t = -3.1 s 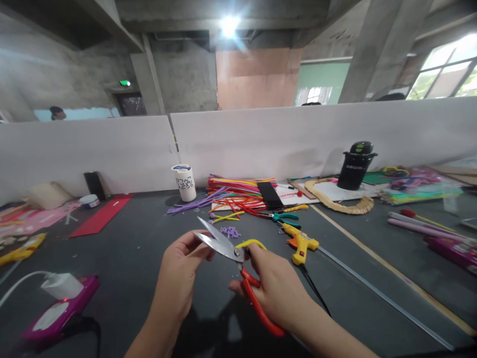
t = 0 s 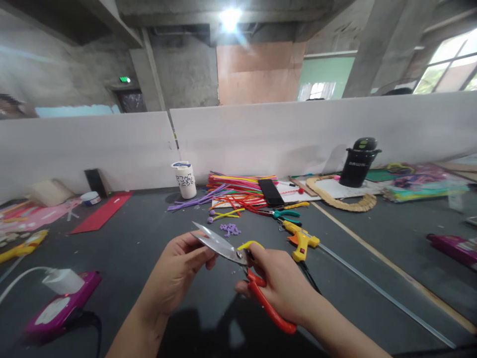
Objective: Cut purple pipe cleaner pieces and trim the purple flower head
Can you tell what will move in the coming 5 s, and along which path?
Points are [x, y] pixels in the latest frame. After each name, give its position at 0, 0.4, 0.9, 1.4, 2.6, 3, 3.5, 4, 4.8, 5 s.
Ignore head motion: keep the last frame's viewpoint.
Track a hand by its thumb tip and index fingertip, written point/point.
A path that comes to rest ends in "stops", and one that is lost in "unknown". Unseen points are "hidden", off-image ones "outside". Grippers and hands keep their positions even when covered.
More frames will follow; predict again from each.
red and yellow handled scissors: [243, 258] [248, 253] [257, 234] [253, 240] [244, 253] [241, 256] [242, 257] [242, 258] [242, 258] [248, 256]
small purple pipe cleaner piece: hidden [212, 241] [239, 258] [244, 265] hidden hidden hidden hidden hidden [213, 238]
left hand: [217, 247]/[215, 246] [217, 247]/[217, 249] [241, 263]/[242, 270] [245, 272]/[246, 274] [219, 241]/[216, 240] [215, 240]/[211, 234] [215, 241]/[211, 238] stops
right hand: [232, 287]/[250, 272] [238, 271]/[257, 272] [244, 254]/[247, 259] [245, 262]/[248, 265] [232, 278]/[246, 262] [231, 281]/[246, 264] [232, 283]/[249, 267] [232, 282]/[250, 270] [231, 278]/[251, 273] [234, 276]/[254, 273]

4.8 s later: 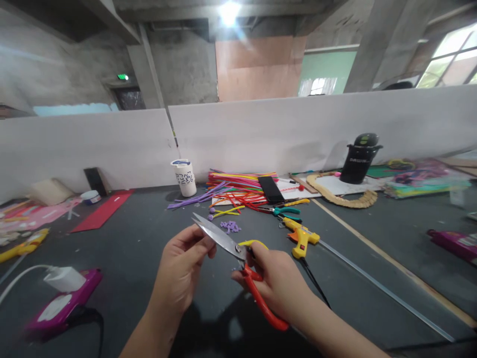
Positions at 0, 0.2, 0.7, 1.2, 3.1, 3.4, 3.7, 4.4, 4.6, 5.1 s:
red and yellow handled scissors: [241, 255] [248, 253] [262, 233] [254, 233] hidden [267, 221] [260, 226] [260, 229] [258, 229] [269, 221]
small purple pipe cleaner piece: hidden [212, 235] [231, 244] [247, 256] [234, 252] stops
left hand: [214, 236]/[213, 233] [214, 237]/[211, 236] [226, 247]/[227, 253] [237, 257]/[240, 266] [220, 236]/[225, 237] [225, 234]/[230, 234] [228, 231]/[231, 235] [247, 247]/[241, 245] [246, 249]/[241, 247] [229, 221]/[233, 219]
right hand: [231, 275]/[251, 270] [234, 273]/[254, 270] [247, 252]/[252, 258] [248, 254]/[250, 256] unknown

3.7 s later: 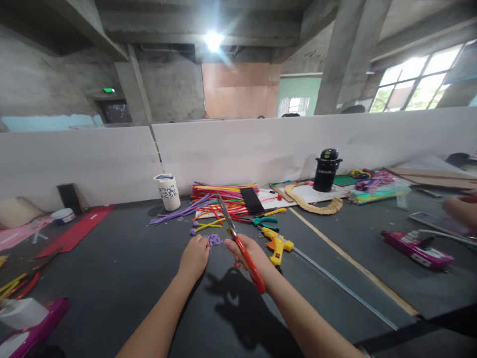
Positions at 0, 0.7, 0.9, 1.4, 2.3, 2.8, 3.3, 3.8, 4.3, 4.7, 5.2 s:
red and yellow handled scissors: [236, 238] [235, 241] [233, 241] [244, 233] [252, 235] [242, 240] [229, 249] [229, 250] [221, 257] [221, 254] [229, 244]
pile of short purple pipe cleaner pieces: [215, 240] [215, 240] [215, 240] [215, 239] [223, 259] stops
small purple pipe cleaner piece: hidden [222, 260] [220, 260] hidden hidden hidden hidden hidden [209, 260] [206, 263] [215, 263]
left hand: [210, 245]/[212, 249] [222, 260]/[217, 258] [222, 261]/[217, 260] [210, 235]/[215, 232] [210, 255]/[213, 252] [197, 258]/[195, 268] [217, 269]/[218, 271] [203, 272]/[205, 271] [207, 263]/[210, 261] [206, 260]/[206, 258] [213, 262]/[214, 268]
right hand: [224, 242]/[232, 249] [226, 258]/[226, 250] [225, 260]/[224, 250] [236, 251]/[234, 242] [245, 250]/[241, 240] [236, 257]/[233, 247] [227, 268]/[223, 259] [226, 268]/[222, 260] [224, 265]/[222, 264] [221, 267]/[219, 264] [218, 260]/[220, 254]

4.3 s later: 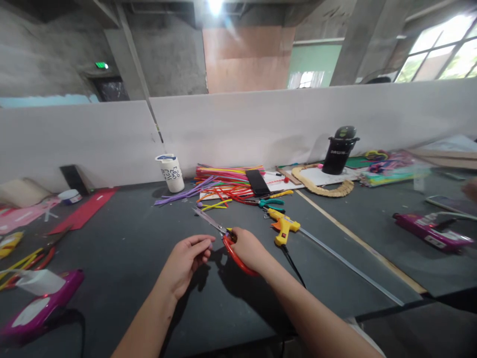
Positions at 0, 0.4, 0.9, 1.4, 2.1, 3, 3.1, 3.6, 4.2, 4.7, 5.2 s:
red and yellow handled scissors: [226, 237] [226, 234] [234, 224] [234, 230] [236, 227] [241, 223] [241, 222] [236, 229] [243, 223] [241, 222] [239, 224]
small purple pipe cleaner piece: [214, 239] [211, 242] [221, 242] [225, 250] [218, 241] [221, 241] [218, 240] [221, 243] [221, 242] [212, 238] [223, 245]
left hand: [212, 241]/[215, 240] [211, 239]/[211, 237] [218, 241]/[220, 246] [226, 254]/[231, 257] [218, 242]/[218, 246] [221, 243]/[220, 249] [219, 242]/[218, 244] [221, 245]/[222, 250] [222, 245]/[224, 249] [211, 239]/[212, 242] [220, 245]/[225, 252]
right hand: [229, 244]/[227, 243] [226, 245]/[224, 242] [223, 239]/[226, 233] [231, 251]/[229, 244] [227, 245]/[229, 238] [226, 240]/[231, 234] [226, 239]/[230, 233] [223, 242]/[227, 237] [223, 240]/[232, 234] stops

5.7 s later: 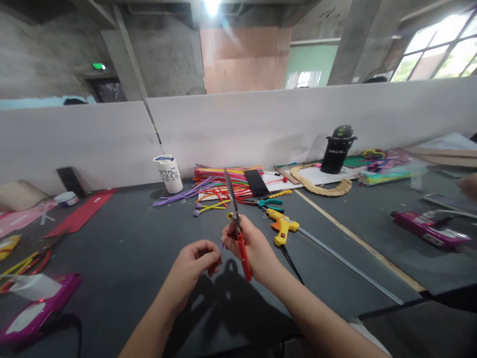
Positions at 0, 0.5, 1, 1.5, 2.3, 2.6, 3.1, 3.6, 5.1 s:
red and yellow handled scissors: [238, 226] [234, 231] [244, 220] [230, 231] [240, 223] [238, 227] [241, 222] [238, 225] [229, 234]
small purple pipe cleaner piece: hidden hidden hidden hidden [208, 263] [208, 263] [210, 254] [211, 245] [221, 246]
small purple pipe cleaner piece: [223, 246] [220, 249] [212, 241] [218, 246] [194, 240] [202, 253] hidden hidden hidden
left hand: [220, 254]/[219, 259] [222, 251]/[221, 254] [213, 245]/[213, 246] [220, 252]/[218, 261] [192, 242]/[194, 249] [191, 239]/[193, 248] [210, 262]/[210, 268] [208, 247]/[210, 254] [223, 251]/[220, 258]

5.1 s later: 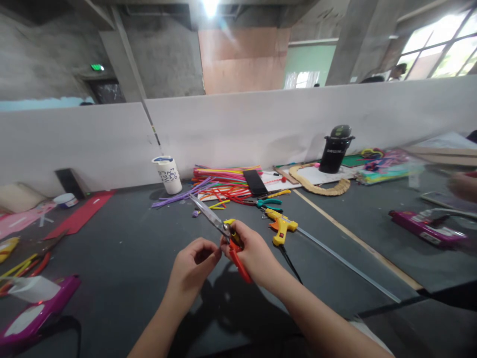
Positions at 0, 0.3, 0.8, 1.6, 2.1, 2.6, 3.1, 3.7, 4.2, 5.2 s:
red and yellow handled scissors: [227, 234] [229, 232] [223, 250] [218, 254] [215, 253] [215, 254] [215, 254] [215, 255] [220, 250] [231, 272]
small purple pipe cleaner piece: [220, 247] [218, 245] [194, 240] hidden hidden hidden hidden hidden [191, 238] [190, 232]
left hand: [222, 251]/[218, 258] [218, 248]/[215, 255] [195, 240]/[193, 237] [193, 242]/[192, 240] [190, 241]/[191, 239] [190, 241]/[190, 238] [190, 241]/[189, 238] [190, 242]/[189, 239] [193, 240]/[193, 238] [195, 237]/[194, 237]
right hand: [226, 249]/[226, 243] [222, 245]/[229, 241] [210, 281]/[226, 258] [210, 276]/[225, 264] [208, 274]/[223, 263] [203, 276]/[222, 262] [204, 276]/[222, 263] [205, 275]/[224, 267] [211, 265]/[226, 265] [243, 268]/[237, 243]

